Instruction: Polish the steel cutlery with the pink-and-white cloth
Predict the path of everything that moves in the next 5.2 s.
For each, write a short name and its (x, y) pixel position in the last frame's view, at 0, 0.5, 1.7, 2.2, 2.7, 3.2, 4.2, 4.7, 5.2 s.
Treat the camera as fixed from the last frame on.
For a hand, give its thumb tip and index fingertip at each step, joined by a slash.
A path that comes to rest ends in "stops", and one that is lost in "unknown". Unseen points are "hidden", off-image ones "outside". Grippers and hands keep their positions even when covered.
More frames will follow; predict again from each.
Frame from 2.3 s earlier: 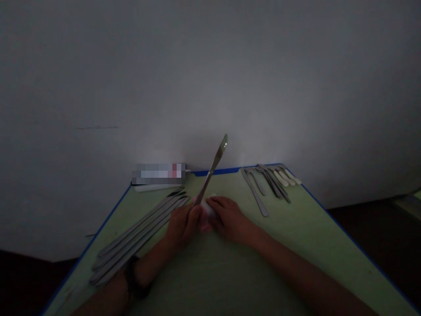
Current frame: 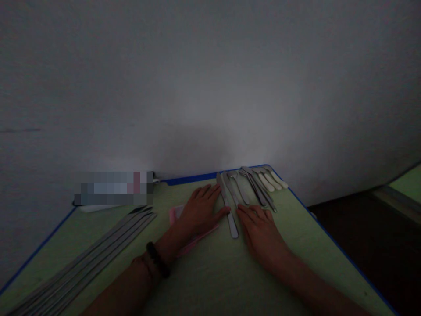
pink-and-white cloth: (186, 226) (186, 226) (189, 224) (197, 209) (201, 206) (200, 207) (212, 189) (210, 190) hidden
steel table knife: (228, 206) (230, 207) (212, 225) stops
steel table knife: (105, 262) (105, 262) (100, 277) (135, 256) (148, 255) (163, 257) (178, 232) (180, 239) (181, 199)
left hand: (229, 209)/(224, 189) (230, 208)/(226, 191) (141, 263)/(145, 237) (135, 267)/(150, 242) (138, 290)/(146, 258) (131, 293)/(160, 257) (162, 250)/(172, 233) (170, 253)/(169, 268) (165, 232)/(171, 234)
right hand: (247, 226)/(235, 212) (252, 223)/(238, 205) (184, 266)/(177, 239) (183, 240)/(184, 220) (190, 233)/(191, 211) (190, 234)/(189, 214) (218, 196)/(218, 188) (219, 195)/(215, 187) unknown

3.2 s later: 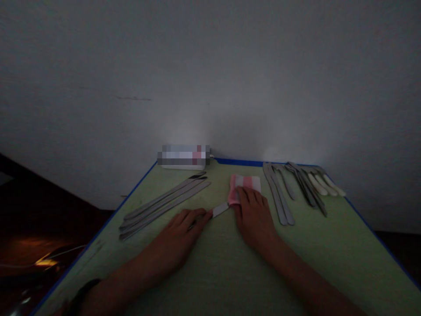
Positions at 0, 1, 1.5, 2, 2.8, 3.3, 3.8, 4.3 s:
pink-and-white cloth: (243, 187) (258, 175) (255, 174) hidden hidden (254, 183) (261, 186) (244, 199)
steel table knife: (205, 218) (216, 203) (218, 209) (225, 176) (238, 188) (243, 194) (249, 197) (253, 183)
left hand: (192, 232)/(213, 215) (214, 210)/(221, 200) (222, 214)/(218, 226) (224, 196)/(225, 200) (232, 208)/(232, 211) (235, 220)/(238, 214) (239, 227)/(243, 235) (235, 218)/(236, 229)
right hand: (237, 206)/(236, 190) (269, 181)/(266, 174) (270, 180)/(263, 173) unknown

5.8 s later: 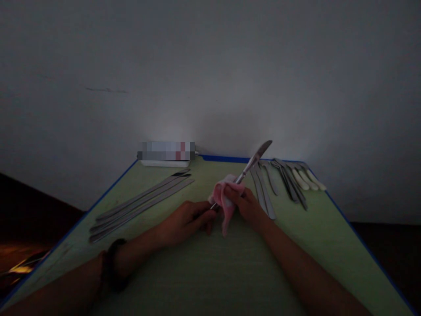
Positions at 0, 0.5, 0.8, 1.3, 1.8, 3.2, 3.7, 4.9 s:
steel table knife: (239, 180) (235, 181) (232, 180) (234, 181) (237, 179) (239, 176) (245, 179) (232, 186)
right hand: (223, 191)/(220, 195) (220, 209)/(219, 198) (216, 204)/(214, 201) (217, 210)/(216, 201) (217, 214)/(216, 205) (220, 213)/(217, 204) (217, 212)/(217, 206) (230, 187)/(226, 188)

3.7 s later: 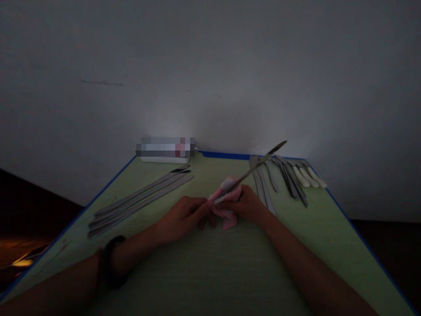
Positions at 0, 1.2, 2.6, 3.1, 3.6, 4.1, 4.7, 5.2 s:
pink-and-white cloth: (226, 198) (230, 190) (228, 191) (233, 185) (246, 177) (232, 184) (234, 185) (241, 180)
steel table knife: (245, 176) (232, 183) (230, 181) (229, 187) (229, 191) (228, 188) stops
left hand: (214, 205)/(215, 223) (214, 213)/(209, 229) (212, 202)/(211, 213) (214, 205)/(212, 215) (215, 215)/(215, 203) (211, 209)/(214, 198) (211, 205)/(212, 208) (213, 210)/(216, 207)
right hand: (217, 208)/(216, 202) (230, 183)/(226, 184) (232, 181)/(225, 182) (240, 173)/(233, 178) (262, 165)/(256, 170) (234, 178)/(232, 180) (238, 175)/(232, 179) (252, 167)/(247, 169)

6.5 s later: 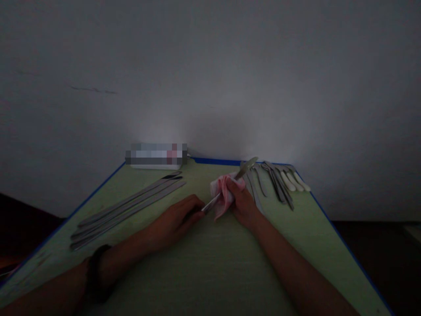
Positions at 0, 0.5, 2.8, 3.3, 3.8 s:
pink-and-white cloth: (225, 192) (220, 198) stops
steel table knife: (228, 187) (227, 185) (219, 189) stops
right hand: (228, 181)/(224, 183) (216, 197)/(213, 191) (212, 196)/(208, 195) (217, 190)/(212, 192) (213, 199)/(209, 194)

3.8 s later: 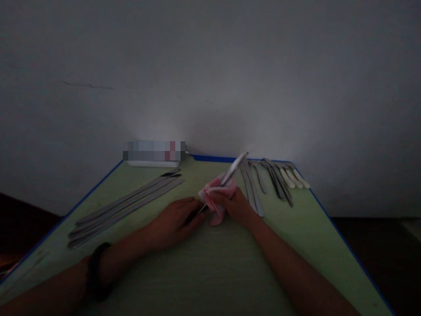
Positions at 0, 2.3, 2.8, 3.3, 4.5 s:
pink-and-white cloth: (217, 196) (223, 188) (230, 183) (222, 185) hidden
left hand: (206, 216)/(205, 219) (200, 205)/(207, 199) (200, 199)/(205, 198) (199, 200)/(203, 205) (201, 209)/(196, 219)
right hand: (212, 196)/(208, 192) (225, 179)/(219, 186) (247, 172)/(233, 173) (224, 178)/(216, 182) unknown

